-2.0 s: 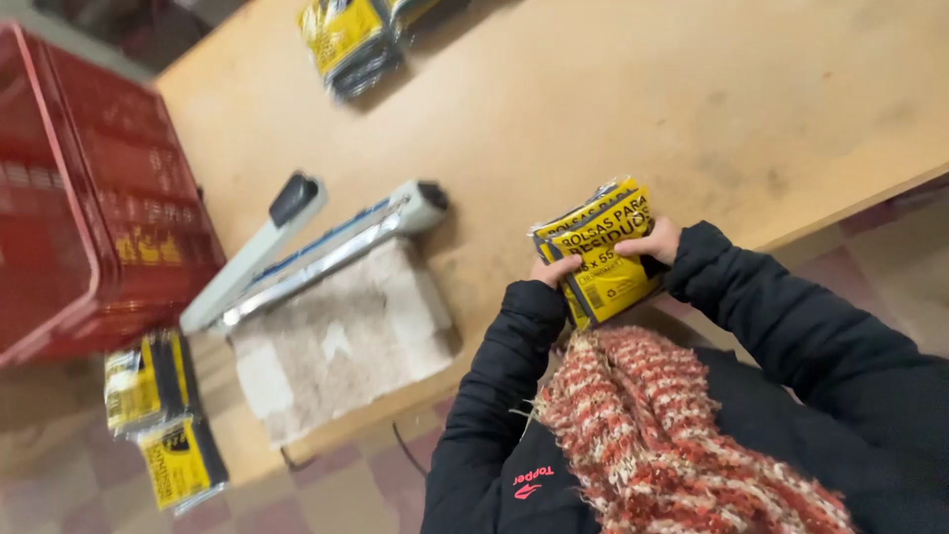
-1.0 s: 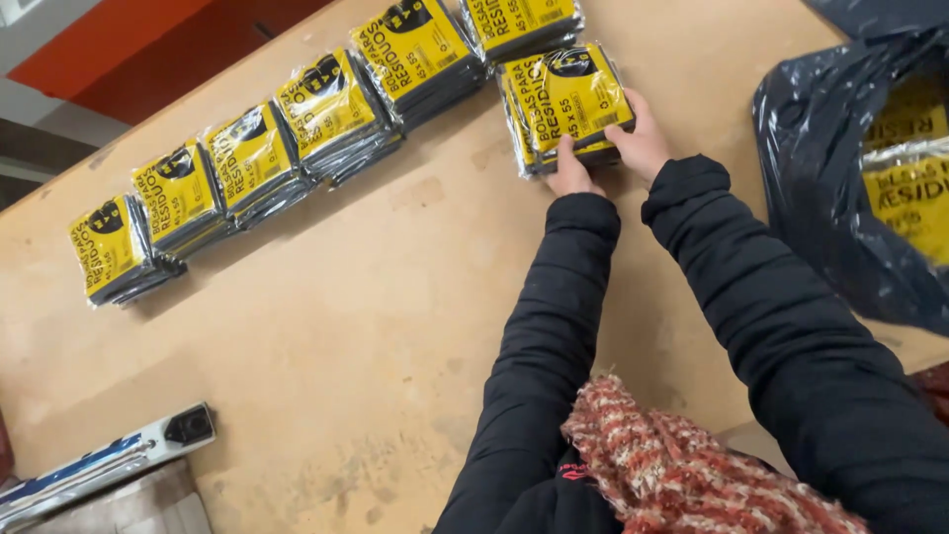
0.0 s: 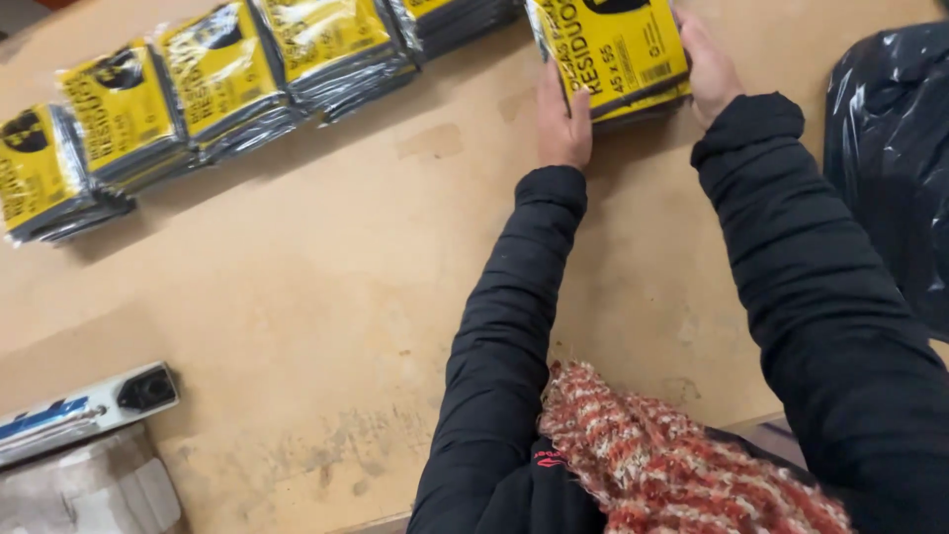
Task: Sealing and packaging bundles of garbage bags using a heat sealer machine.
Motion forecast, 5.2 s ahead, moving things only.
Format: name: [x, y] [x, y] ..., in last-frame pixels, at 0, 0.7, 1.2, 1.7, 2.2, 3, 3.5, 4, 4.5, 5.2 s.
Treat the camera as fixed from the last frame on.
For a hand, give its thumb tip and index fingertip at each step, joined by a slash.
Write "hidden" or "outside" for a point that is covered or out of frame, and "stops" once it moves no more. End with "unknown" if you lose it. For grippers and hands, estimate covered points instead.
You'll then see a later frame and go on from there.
stack of yellow garbage bag packs: [615, 47] [622, 70] [620, 81] [524, 186] hidden hidden hidden hidden hidden hidden
yellow garbage bag pack: hidden hidden hidden hidden hidden hidden hidden [42, 483] outside outside
left hand: [589, 95]/[559, 60] [593, 136]/[581, 106] [588, 129]/[536, 84] [471, 382]/[472, 385] outside/[272, 532] outside outside/[9, 506] [26, 488]/[31, 472] [23, 496]/[21, 484] outside
right hand: [688, 21]/[659, 8] [642, 123]/[674, 82] [639, 116]/[676, 58] [432, 395]/[423, 386] outside [16, 528]/[34, 512] [67, 497]/[84, 460] [43, 495]/[47, 474] outside [99, 514]/[96, 497]

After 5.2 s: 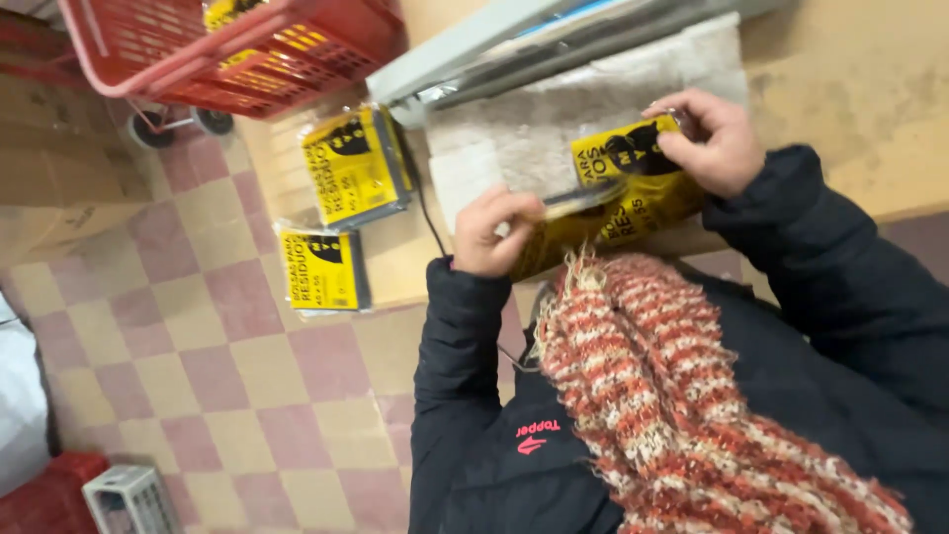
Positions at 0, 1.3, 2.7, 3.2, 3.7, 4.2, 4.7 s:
grey heat sealer lever arm: [497, 27] [497, 27] [497, 27] [497, 27] [497, 27] outside [644, 12]
yellow garbage bag pack: [556, 230] [553, 82] [563, 118] [565, 119] [558, 121] [570, 98] [563, 107]
yellow garbage bag pack: [638, 171] [679, 70] [699, 81] [698, 86] [688, 95] [698, 63] [690, 80]
left hand: [530, 224]/[539, 212] [610, 121]/[605, 64] [496, 92]/[486, 95] [492, 101]/[482, 104] [490, 110]/[476, 130] [515, 109]/[499, 123] [676, 172]/[681, 119]
right hand: [666, 138]/[656, 116] [625, 144]/[615, 59] outside outside [776, 9]/[769, 14] outside [665, 3]/outside

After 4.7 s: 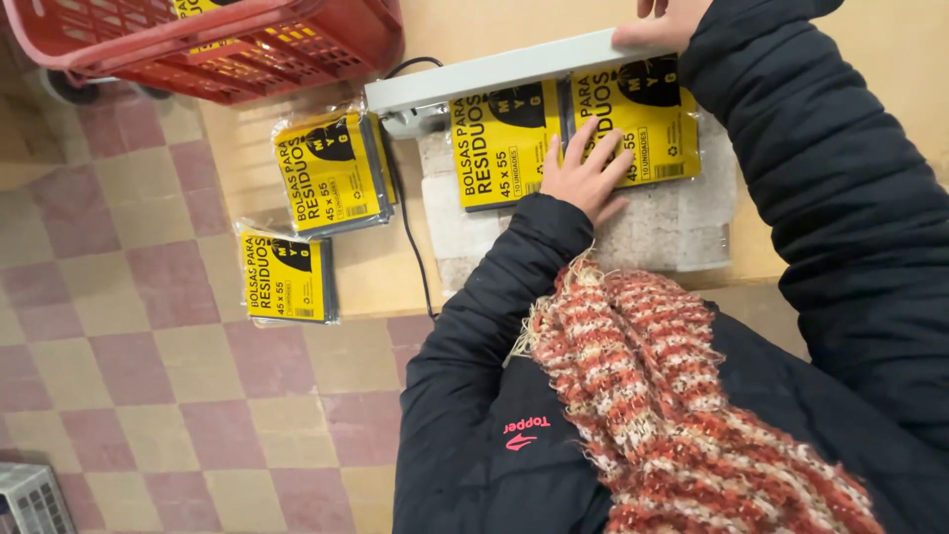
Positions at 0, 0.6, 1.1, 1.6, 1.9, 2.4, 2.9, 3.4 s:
grey heat sealer lever arm: [593, 50] [574, 33] [638, 5] [573, 52] [572, 61] [581, 60] [610, 47] [527, 67]
yellow garbage bag pack: [507, 144] [446, 171] [446, 171] [446, 171] [450, 162] [460, 169] [494, 181] [506, 173]
yellow garbage bag pack: [635, 122] [606, 141] [606, 141] [606, 141] [606, 141] [606, 141] [606, 141] [598, 127]
left hand: [621, 203]/[627, 152] [494, 190]/[463, 170] [292, 213]/[233, 208] [461, 177]/[433, 155] [484, 171]/[438, 143] [494, 173]/[437, 144] [489, 170]/[436, 149] [477, 172]/[467, 148]
right hand: [617, 36]/[647, 16] [635, 17]/[663, 3] [661, 16]/[681, 4] [606, 40]/[634, 31] [603, 53]/[631, 35] [603, 52]/[631, 29] [691, 40]/[698, 59] [616, 105]/[637, 97]

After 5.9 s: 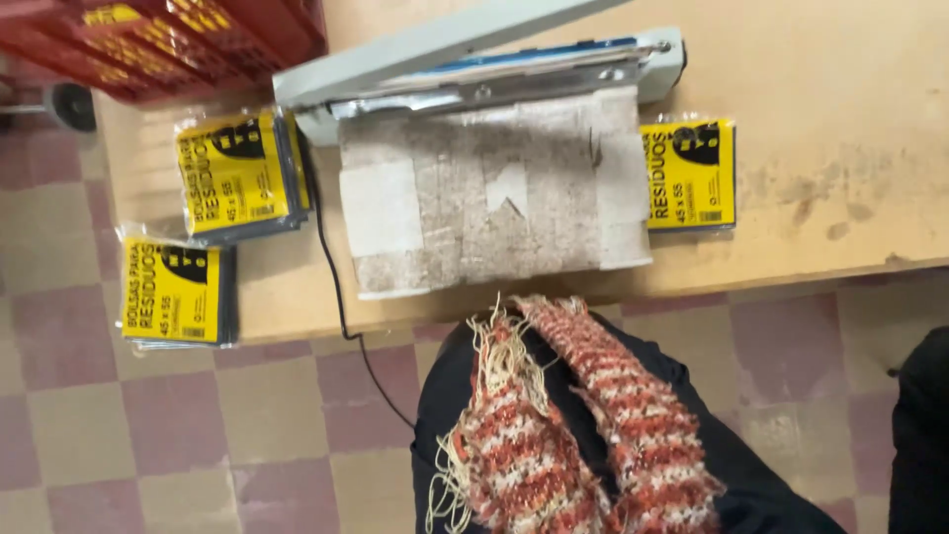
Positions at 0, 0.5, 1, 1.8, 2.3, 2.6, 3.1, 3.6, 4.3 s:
grey heat sealer lever arm: [497, 22] [497, 22] [497, 22] [497, 22] [497, 22] [497, 22] [497, 22] [497, 22] [637, 23]
yellow garbage bag pack: [234, 172] [234, 172] [234, 172] [367, 161] [521, 191] [542, 186] [506, 158] [509, 155] [520, 131]
yellow garbage bag pack: hidden hidden hidden hidden [570, 137] [708, 125] [710, 105] [706, 92] [718, 58]
left hand: [293, 248]/[258, 213] [148, 393]/[95, 357] [296, 195]/[247, 208] [343, 208]/[323, 207] [505, 181]/[496, 164] [541, 122]/[541, 120] [514, 91]/[503, 94] [515, 86]/[503, 99] [573, 81]/[550, 107]

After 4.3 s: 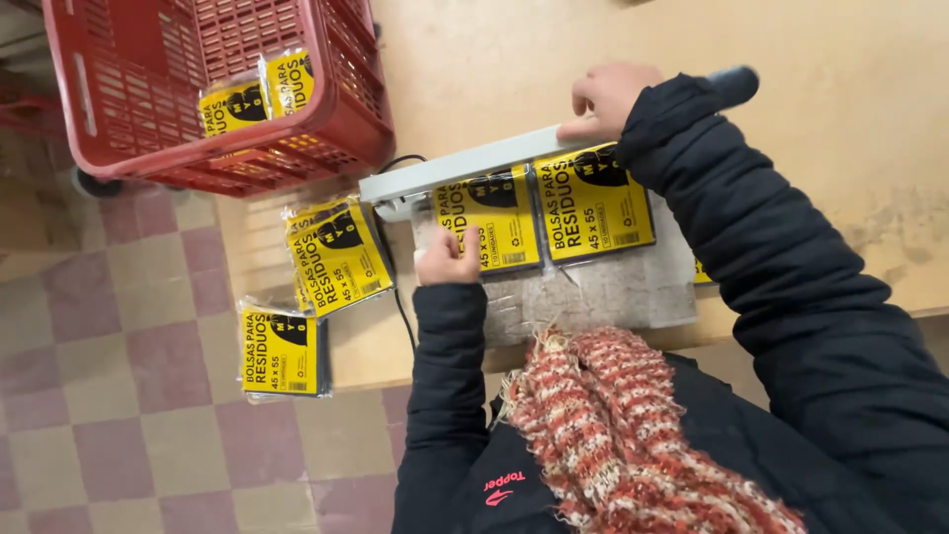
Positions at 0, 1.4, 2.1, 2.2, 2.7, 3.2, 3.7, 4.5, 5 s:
grey heat sealer lever arm: [560, 139] [549, 159] [548, 157] [552, 149] [580, 137] [385, 178] stops
yellow garbage bag pack: [486, 223] [484, 230] [486, 229] [487, 222] [495, 221] [474, 227] [480, 245] [652, 265] [652, 265]
yellow garbage bag pack: [593, 200] [593, 200] [593, 200] [593, 200] [593, 200] [558, 181] [517, 236] hidden hidden
yellow garbage bag pack: [338, 255] [338, 255] [338, 255] [338, 255] [338, 255] [338, 255] [338, 255] [266, 274] [267, 281]
left hand: [470, 227]/[452, 252] [467, 236]/[435, 234] [474, 228]/[433, 223] [476, 224]/[436, 216] [473, 226]/[455, 226] [453, 245]/[444, 227] [434, 254]/[421, 235] [244, 292]/[206, 305] [235, 322]/[210, 311]
right hand: [564, 134]/[588, 110] [568, 153]/[595, 138] [568, 151]/[593, 137] [570, 145]/[594, 133] [627, 134]/[631, 136] [580, 183]/[595, 169] [505, 257]/[520, 215] [395, 285]/[397, 283] [295, 301]/[279, 276]

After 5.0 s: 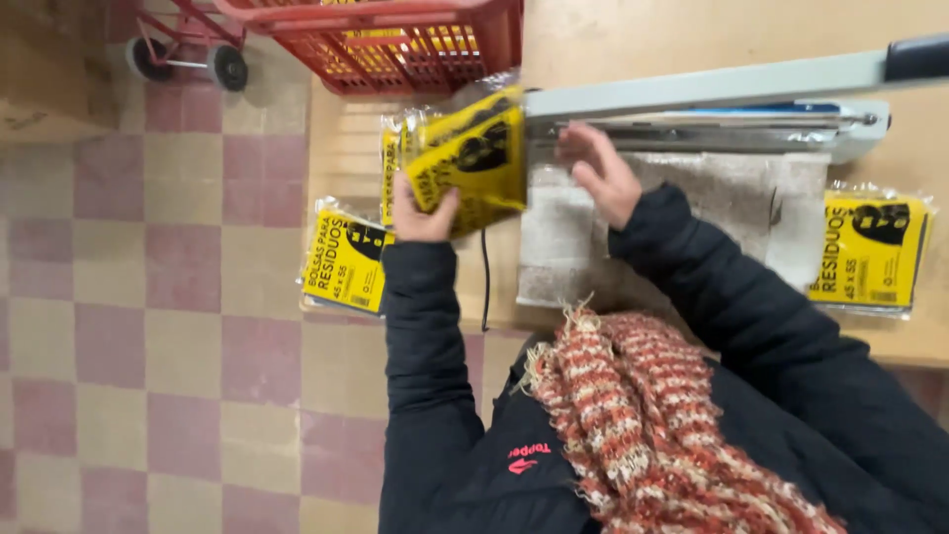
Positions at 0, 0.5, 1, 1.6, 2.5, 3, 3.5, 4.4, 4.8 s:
grey heat sealer lever arm: [741, 83] [741, 83] [741, 83] [741, 83] [847, 63] [737, 106] [749, 116] stops
yellow garbage bag pack: [469, 160] [715, 263] [669, 183] [668, 173] [679, 158] [697, 157] [694, 174] [694, 174] [703, 171]
yellow garbage bag pack: hidden [799, 240] [814, 186] [804, 176] [869, 159] stops
left hand: [457, 187]/[435, 166] [660, 226]/[660, 223] [625, 142]/[616, 139] [620, 136]/[599, 144] [625, 140]/[610, 145] [683, 200]/[667, 163] [521, 162]/[487, 158] [657, 163]/[623, 165] [693, 186]/[652, 153]
right hand: [578, 170]/[568, 135] [828, 216]/[819, 213] [877, 130]/[865, 127] [877, 118]/[897, 113] [948, 40]/outside [823, 88]/[844, 78] [824, 100]/[845, 87] [837, 100]/[856, 86] [835, 98]/[853, 87]

